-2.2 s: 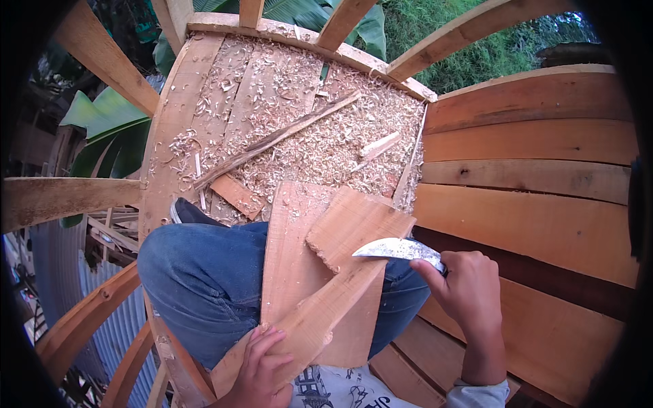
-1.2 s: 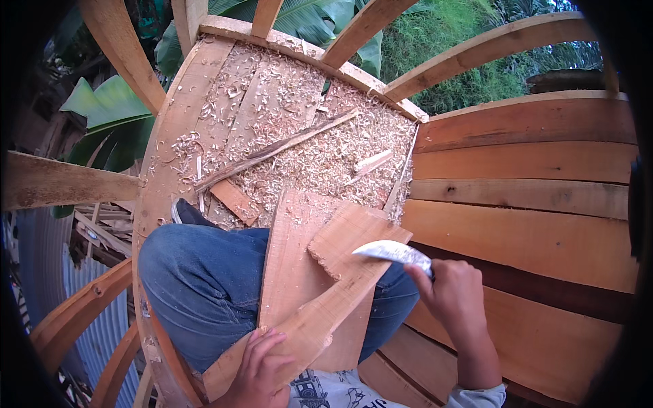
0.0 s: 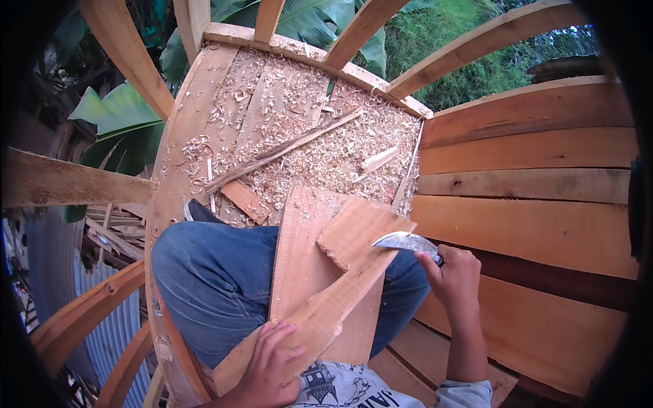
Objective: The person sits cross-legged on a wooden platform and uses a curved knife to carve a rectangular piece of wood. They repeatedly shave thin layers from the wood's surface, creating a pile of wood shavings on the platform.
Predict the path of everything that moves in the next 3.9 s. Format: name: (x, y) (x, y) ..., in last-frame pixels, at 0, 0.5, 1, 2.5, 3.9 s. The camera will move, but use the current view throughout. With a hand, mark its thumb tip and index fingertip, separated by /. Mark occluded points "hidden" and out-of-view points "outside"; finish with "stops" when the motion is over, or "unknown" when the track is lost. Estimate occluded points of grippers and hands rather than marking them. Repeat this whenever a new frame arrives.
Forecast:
curved knife: (414, 244) (419, 219) (420, 210) (395, 241) (389, 190)
notched wooden workpiece: (333, 300) (328, 284) (300, 268) (326, 297) (289, 263)
left hand: (292, 374)/(297, 351) (282, 370)/(285, 351) (268, 372)/(271, 348) (301, 366)/(308, 343) (246, 358)/(243, 321)
right hand: (422, 245)/(445, 261) (423, 230)/(429, 250) (419, 222)/(415, 241) (402, 251)/(417, 263) (392, 207)/(389, 213)

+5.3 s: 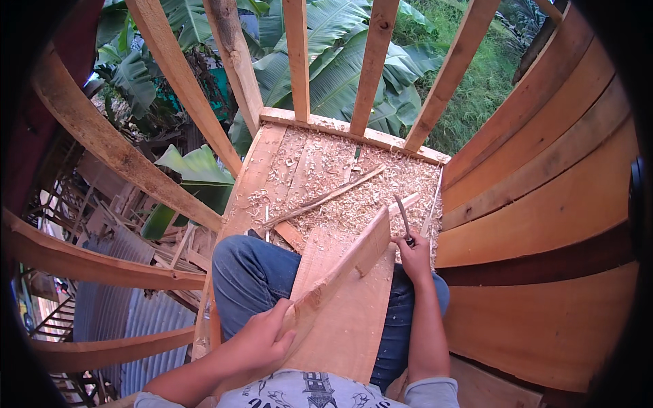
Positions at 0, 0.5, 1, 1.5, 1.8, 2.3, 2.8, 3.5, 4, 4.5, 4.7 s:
curved knife: (404, 220) (359, 295) (390, 280) (413, 251) (347, 302) (372, 287) (361, 291) (344, 305) (352, 306) (356, 305) (364, 292)
notched wooden workpiece: (332, 283) (355, 282) (354, 284) (355, 285) (355, 283) (356, 281) (355, 281) (354, 282) (360, 282) (362, 282) (358, 278)
left hand: (294, 336)/(292, 310) (308, 345)/(315, 314) stops
right hand: (399, 235)/(400, 243) (357, 300)/(370, 308) (379, 292)/(388, 304) (403, 266)/(406, 282) (347, 305)/(365, 314) (369, 293)/(380, 304) (355, 301)/(371, 311) (345, 309)/(357, 319) (354, 306)/(367, 315) (358, 307)/(368, 316) (356, 297)/(377, 304)

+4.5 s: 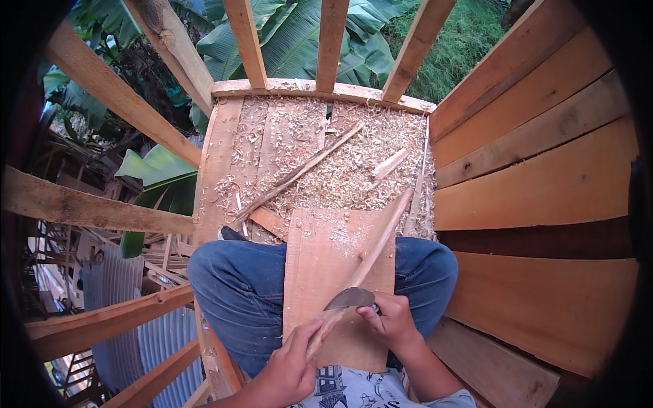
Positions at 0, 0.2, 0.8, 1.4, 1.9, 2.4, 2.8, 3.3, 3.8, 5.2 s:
curved knife: (356, 298) (363, 279) (357, 293) (347, 296) (356, 284) (371, 243) (363, 229) (331, 263) (325, 267) (391, 232)
notched wooden workpiece: (359, 275) (354, 271) (358, 273) (353, 272) (350, 267) (339, 263) (325, 261) (320, 268) (328, 259) (348, 268)
left hand: (316, 357)/(320, 321) (313, 357)/(317, 320) (314, 356)/(317, 320) (310, 354)/(312, 320) (307, 351)/(307, 317) (299, 349)/(295, 315) (291, 342)/(287, 310) (291, 339)/(286, 307) (295, 342)/(294, 309) (310, 348)/(311, 316)
right hand: (360, 303)/(372, 306) (354, 290)/(380, 290) (356, 296)/(382, 298) (350, 293)/(378, 296) (354, 288)/(378, 291) (367, 255)/(378, 263) (360, 242)/(372, 255) (335, 267)/(363, 269) (332, 271)/(357, 269) (398, 240)/(414, 255)

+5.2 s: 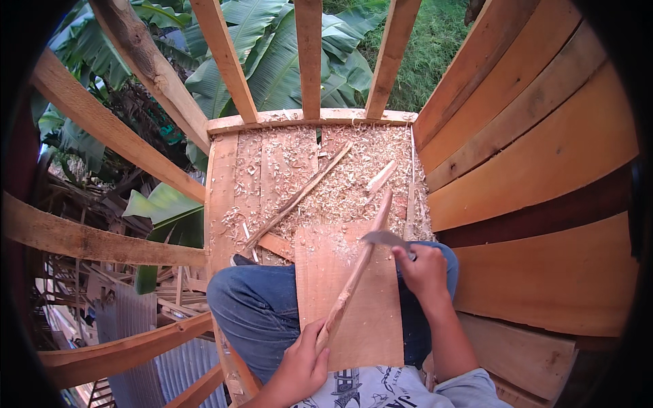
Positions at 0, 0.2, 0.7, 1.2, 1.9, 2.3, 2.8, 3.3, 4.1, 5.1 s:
curved knife: (391, 240) (439, 218) (392, 246) (370, 283) (383, 246) (368, 270) (409, 204) (379, 226) (354, 297) (417, 217)
right hand: (397, 246)/(416, 258) (434, 230)/(441, 249) (385, 256)/(409, 260) (370, 285)/(394, 284) (380, 249)/(397, 259) (369, 266)/(385, 272) (403, 221)/(408, 242) (381, 224)/(397, 239) (355, 304)/(377, 303) (415, 232)/(423, 247)

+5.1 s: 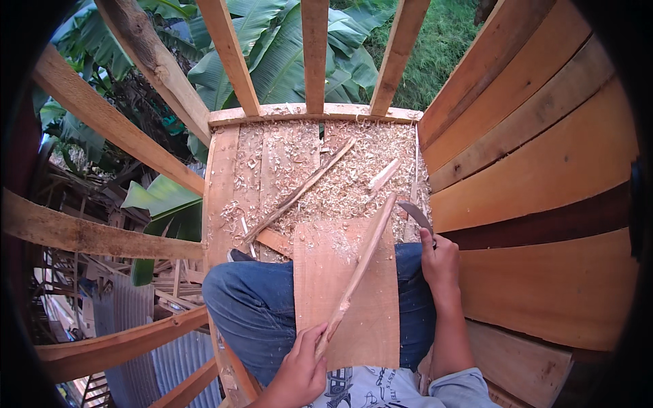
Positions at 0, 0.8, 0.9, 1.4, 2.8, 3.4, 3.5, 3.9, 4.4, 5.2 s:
curved knife: (420, 218) (351, 285) (338, 298) (352, 278) (367, 290) (422, 242) (374, 292) (368, 263) (340, 279) (352, 242)
notched wooden workpiece: (356, 277) (342, 277) (342, 280) (336, 275) (357, 272) (353, 275) (360, 273) (349, 271) (343, 272) (330, 266)
left hand: (326, 358)/(324, 325) (312, 355)/(311, 324) (312, 355)/(309, 322) (311, 354)/(308, 321) (322, 352)/(327, 321) (321, 355)/(323, 323) (324, 354)/(327, 321) (322, 349)/(318, 317) (315, 352)/(311, 320) (308, 348)/(304, 316)
right hand: (418, 233)/(424, 249) (358, 287)/(369, 291) (342, 304)/(356, 303) (361, 282)/(372, 288) (364, 297)/(395, 296) (416, 257)/(429, 270) (375, 299)/(399, 300) (362, 270)/(390, 269) (352, 274)/(371, 275) (349, 258)/(366, 262)

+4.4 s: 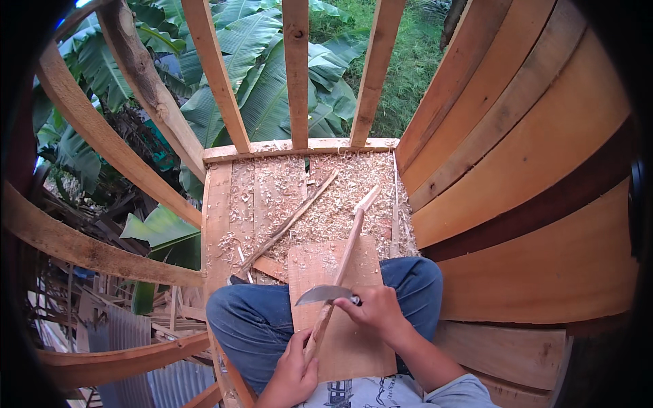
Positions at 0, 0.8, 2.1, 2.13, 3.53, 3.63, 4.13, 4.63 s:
curved knife: (334, 293) (342, 260) (322, 283) (324, 282) (325, 275) (362, 204) (346, 264) (350, 251)
notched wooden workpiece: (336, 286) (323, 281) (325, 279) (325, 279) (326, 274) (322, 274) (336, 281) (334, 278)
left hand: (316, 360)/(310, 331) (308, 356)/(303, 327) (306, 353)/(301, 325) (306, 353)/(301, 324) (305, 348)/(299, 317) (308, 350)/(303, 320) stops
right hand: (344, 287)/(362, 288) (340, 273)/(357, 277) (335, 281)/(351, 280) (332, 288)/(349, 284) (335, 263)/(354, 267) (363, 215)/(370, 236) (349, 271)/(366, 274) (352, 259)/(363, 264)

